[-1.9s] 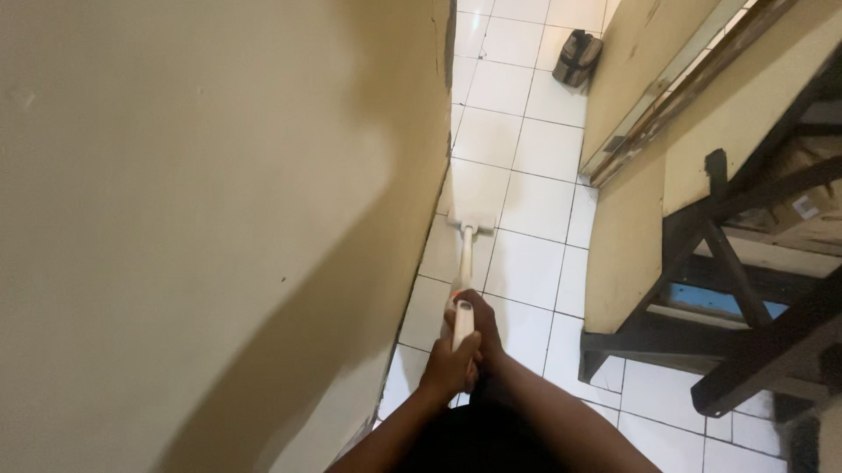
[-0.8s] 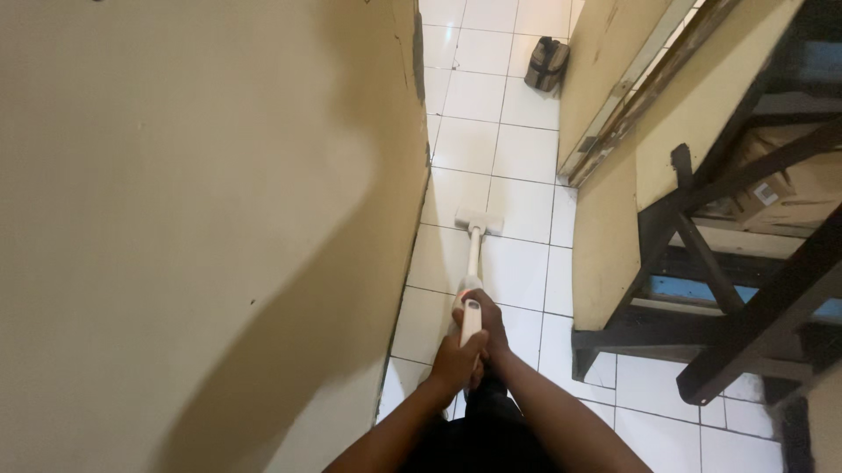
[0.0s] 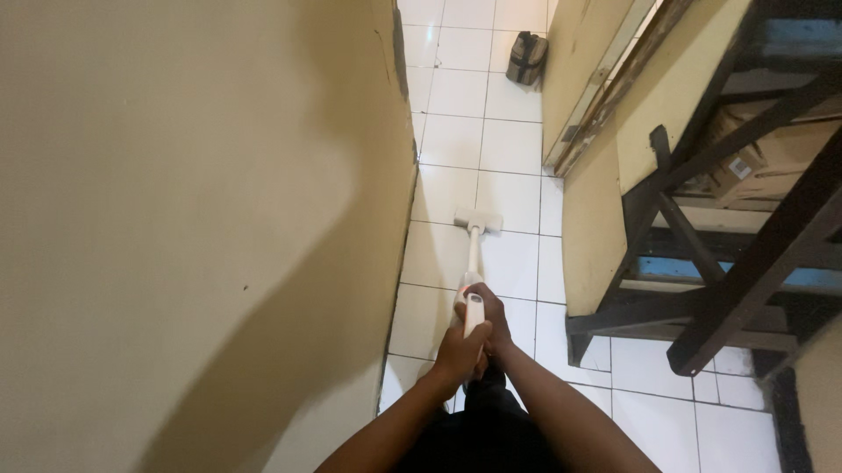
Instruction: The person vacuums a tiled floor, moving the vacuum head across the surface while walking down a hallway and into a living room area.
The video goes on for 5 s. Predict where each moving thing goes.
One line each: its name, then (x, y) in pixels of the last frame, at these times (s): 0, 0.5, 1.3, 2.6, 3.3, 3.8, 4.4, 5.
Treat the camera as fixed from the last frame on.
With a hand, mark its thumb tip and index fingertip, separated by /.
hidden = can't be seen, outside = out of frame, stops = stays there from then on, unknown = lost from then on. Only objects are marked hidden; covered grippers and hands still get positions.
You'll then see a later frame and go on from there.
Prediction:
white stick vacuum cleaner: (471, 279) (476, 293) (477, 298) (495, 262) (515, 241) (526, 228) (536, 208) (540, 192)
left hand: (486, 325)/(486, 336) (488, 345)/(486, 369) (492, 360)/(490, 379) (501, 313)/(498, 336) (532, 290)/(530, 312) (538, 270)/(535, 290) (553, 249)/(549, 265) (556, 228)/(553, 247)
right hand: (458, 303)/(467, 298) (460, 320)/(470, 314) (462, 330)/(472, 320) (477, 293)/(483, 284) (501, 271)/(508, 264) (505, 257)/(512, 250) (519, 236)/(527, 232) (522, 220)/(530, 216)

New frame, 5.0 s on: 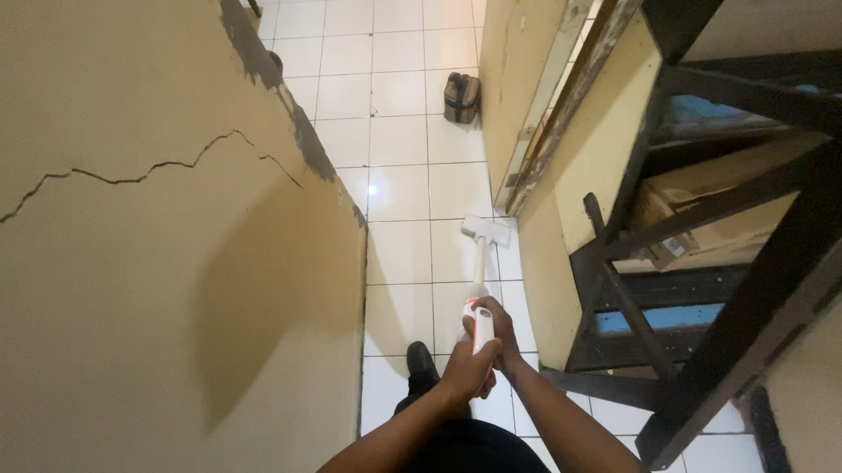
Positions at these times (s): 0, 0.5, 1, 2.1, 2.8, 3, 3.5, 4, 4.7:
white stick vacuum cleaner: (478, 292) (478, 299) (486, 292) (474, 288) (451, 260) (452, 247) (444, 237) (439, 226) (442, 192)
left hand: (496, 342)/(496, 362) (493, 359)/(492, 361) (508, 345)/(506, 358) (487, 341)/(485, 364) (457, 305)/(459, 328) (458, 287)/(460, 312) (455, 277)/(456, 301) (448, 264)/(449, 288) (451, 218)/(453, 242)
right hand: (465, 318)/(473, 312) (463, 328)/(473, 322) (475, 320)/(484, 313) (461, 321)/(469, 310) (437, 293)/(446, 282) (440, 281)/(446, 271) (434, 272)/(443, 264) (427, 262)/(436, 252) (431, 228)/(439, 220)

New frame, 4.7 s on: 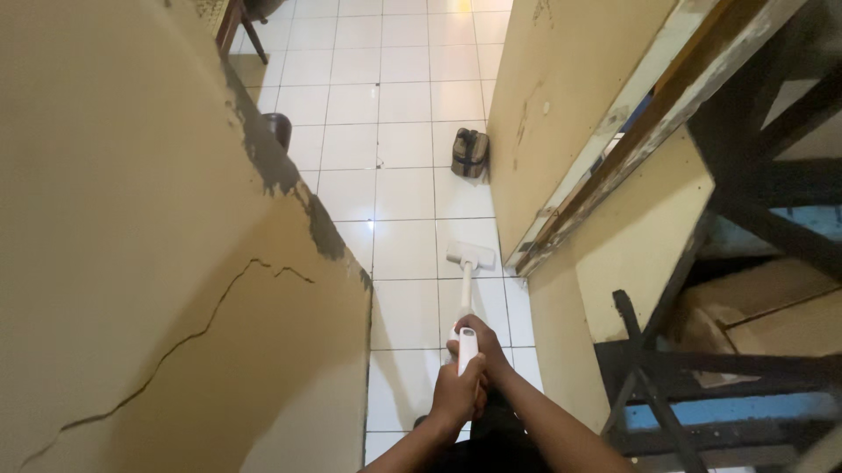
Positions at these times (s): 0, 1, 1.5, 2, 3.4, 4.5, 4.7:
white stick vacuum cleaner: (466, 311) (480, 270) (483, 268) (481, 261) (478, 255) (468, 256) (465, 249)
left hand: (480, 354)/(481, 382) (502, 306)/(506, 329) (509, 309)/(514, 334) (503, 294)/(511, 317) (504, 289)/(512, 311) (499, 288)/(511, 310) (502, 275)/(511, 298)
right hand: (450, 343)/(459, 333) (470, 304)/(476, 294) (472, 305)/(479, 295) (470, 295)/(476, 286) (468, 292)/(474, 279) (466, 292)/(469, 279) (465, 283)/(468, 269)

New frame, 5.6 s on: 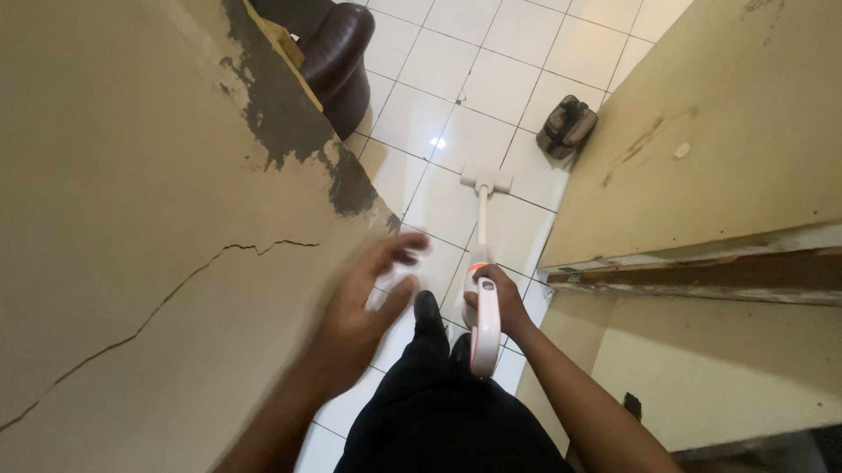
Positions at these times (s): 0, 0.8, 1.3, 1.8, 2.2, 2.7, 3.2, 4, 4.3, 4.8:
white stick vacuum cleaner: (480, 259) (484, 262) (487, 273) (485, 273) (484, 276) (487, 265) (487, 228) (488, 213) (479, 209) (478, 195)
left hand: (411, 293)/(415, 253) (71, 348)/(72, 215) unknown
right hand: (468, 294)/(478, 279) (471, 301)/(482, 285) (473, 316)/(484, 301) (472, 317)/(481, 301) (472, 314)/(481, 299) (471, 305)/(481, 290) (477, 264)/(484, 254) (474, 250)/(484, 237) (466, 248)/(475, 235) (467, 230)/(476, 219)

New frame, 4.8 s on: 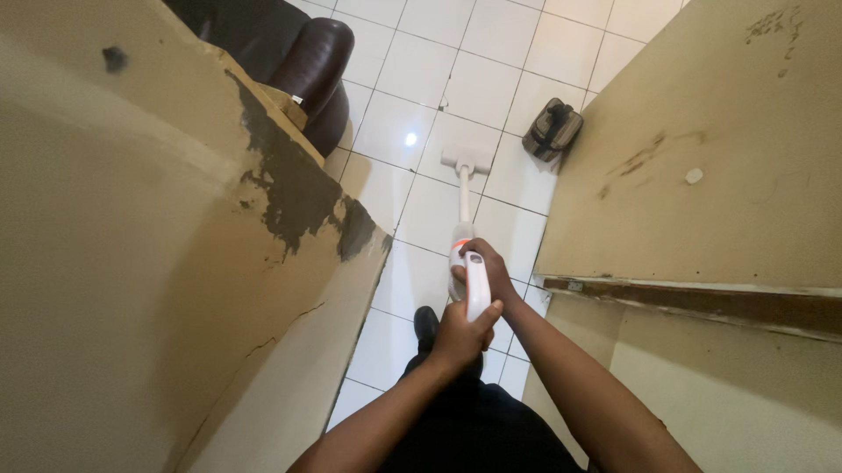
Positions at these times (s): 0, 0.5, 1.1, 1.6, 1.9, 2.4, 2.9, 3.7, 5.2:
white stick vacuum cleaner: (463, 234) (451, 226) (431, 209) (428, 187) (424, 168) (414, 150) (418, 110) (399, 94) (393, 40)
left hand: (499, 304)/(491, 324) (493, 291)/(484, 312) (468, 265)/(463, 292) (465, 237)/(462, 268) (462, 216)/(460, 244) (457, 196)/(456, 222) (464, 147)/(468, 173) (444, 126)/(453, 148) (460, 57)/(466, 80)
right hand: (455, 268)/(464, 255) (448, 260)/(454, 247) (426, 243)/(433, 232) (424, 224)/(430, 212) (421, 206)/(427, 195) (413, 194)/(417, 180) (420, 157)/(421, 142) (400, 147)/(400, 131) (409, 91)/(406, 78)

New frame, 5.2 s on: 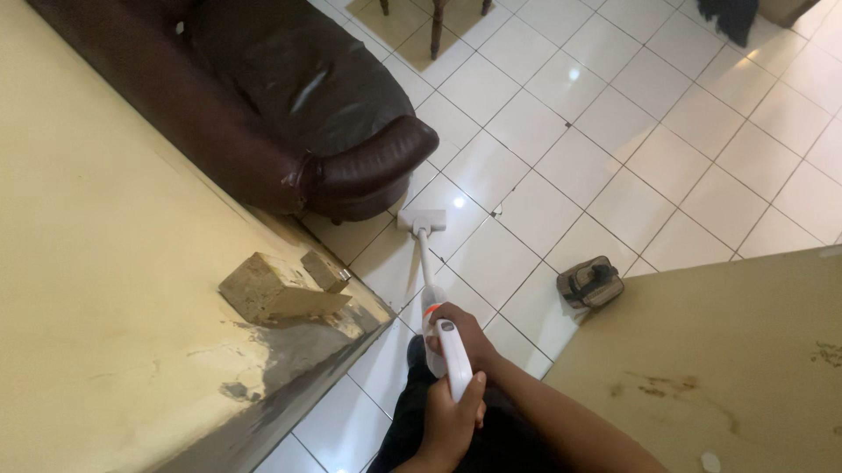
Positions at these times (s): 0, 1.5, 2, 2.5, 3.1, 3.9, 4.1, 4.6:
white stick vacuum cleaner: (433, 298) (452, 340) (451, 331) (441, 330) (431, 310) (444, 325) (445, 331) (451, 327)
left hand: (482, 374)/(480, 396) (513, 392)/(525, 412) (507, 387)/(519, 412) (505, 383)/(514, 401) (483, 350)/(493, 371) (496, 380)/(504, 403) (502, 389)/(509, 412) (503, 384)/(508, 407)
right hand: (431, 340)/(434, 323) (453, 374)/(451, 358) (448, 368)/(445, 355) (444, 367)/(440, 353) (433, 342)/(429, 329) (445, 361)/(442, 348) (448, 371)/(447, 356) (451, 360)/(448, 346)

